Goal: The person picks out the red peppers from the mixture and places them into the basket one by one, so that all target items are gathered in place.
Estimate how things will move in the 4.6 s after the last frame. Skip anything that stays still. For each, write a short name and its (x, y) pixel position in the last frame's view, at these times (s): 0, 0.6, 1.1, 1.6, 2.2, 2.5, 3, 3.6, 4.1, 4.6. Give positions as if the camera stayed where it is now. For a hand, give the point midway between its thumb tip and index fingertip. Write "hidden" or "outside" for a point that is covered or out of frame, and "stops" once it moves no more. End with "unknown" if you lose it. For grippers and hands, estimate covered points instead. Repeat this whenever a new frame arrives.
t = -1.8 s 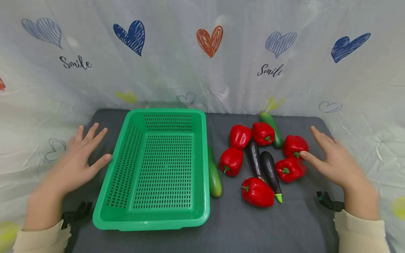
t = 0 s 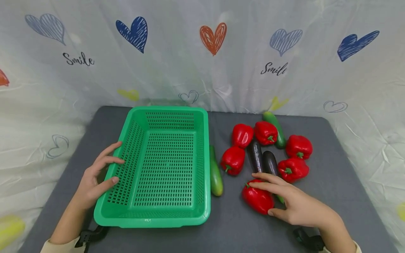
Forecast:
red bell pepper: (258, 197) (255, 197) (252, 196) (251, 196) (250, 198) (251, 200) (251, 196) (253, 191) (250, 182) (242, 171)
right hand: (258, 200) (255, 198) (251, 197) (249, 198) (245, 200) (246, 202) (248, 197) (247, 193) (244, 183) (235, 171)

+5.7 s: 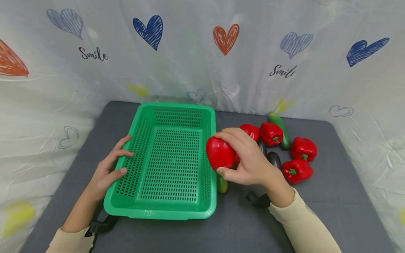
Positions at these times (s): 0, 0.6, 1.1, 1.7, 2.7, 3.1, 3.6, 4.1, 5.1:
red bell pepper: (221, 153) (202, 148) (193, 144) (173, 146) (147, 151) (142, 161) (140, 171) (140, 179) (140, 188)
right hand: (215, 153) (197, 148) (187, 144) (167, 148) (141, 152) (137, 163) (136, 171) (133, 181) (133, 189)

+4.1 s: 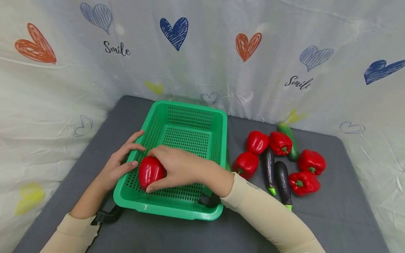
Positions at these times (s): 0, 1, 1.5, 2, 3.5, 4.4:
red bell pepper: (153, 174) (150, 183) stops
right hand: (146, 175) (144, 183) (148, 182) (150, 181) (146, 169) (152, 168)

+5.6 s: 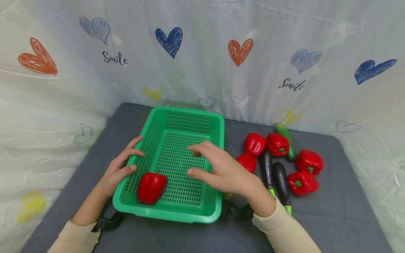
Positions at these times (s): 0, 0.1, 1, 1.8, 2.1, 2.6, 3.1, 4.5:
right hand: (187, 162) (191, 162) (229, 158) (247, 166) (245, 169) (241, 174) (240, 175) (246, 171)

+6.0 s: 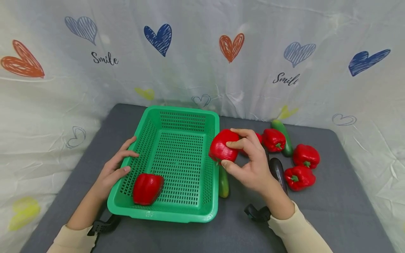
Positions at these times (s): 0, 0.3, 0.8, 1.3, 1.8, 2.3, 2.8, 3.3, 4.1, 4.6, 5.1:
red bell pepper: (225, 146) (215, 147) (205, 150) (198, 147) (188, 141) (173, 142) (163, 154) (165, 164) (170, 179) (169, 189) (169, 191)
right hand: (225, 153) (214, 154) (205, 158) (198, 156) (187, 152) (172, 155) (163, 163) (164, 173) (171, 186) (169, 196) (167, 197)

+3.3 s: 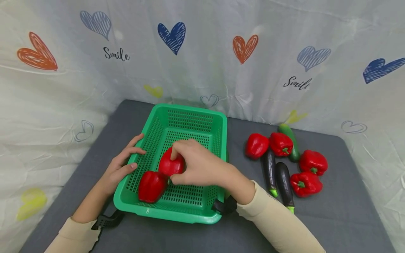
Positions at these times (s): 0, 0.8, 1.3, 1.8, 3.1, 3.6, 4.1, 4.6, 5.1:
red bell pepper: (173, 163) (177, 178) (175, 187) stops
right hand: (172, 171) (177, 185) (175, 194) (173, 195) (174, 184) (180, 181) (184, 179) (196, 165) (222, 140)

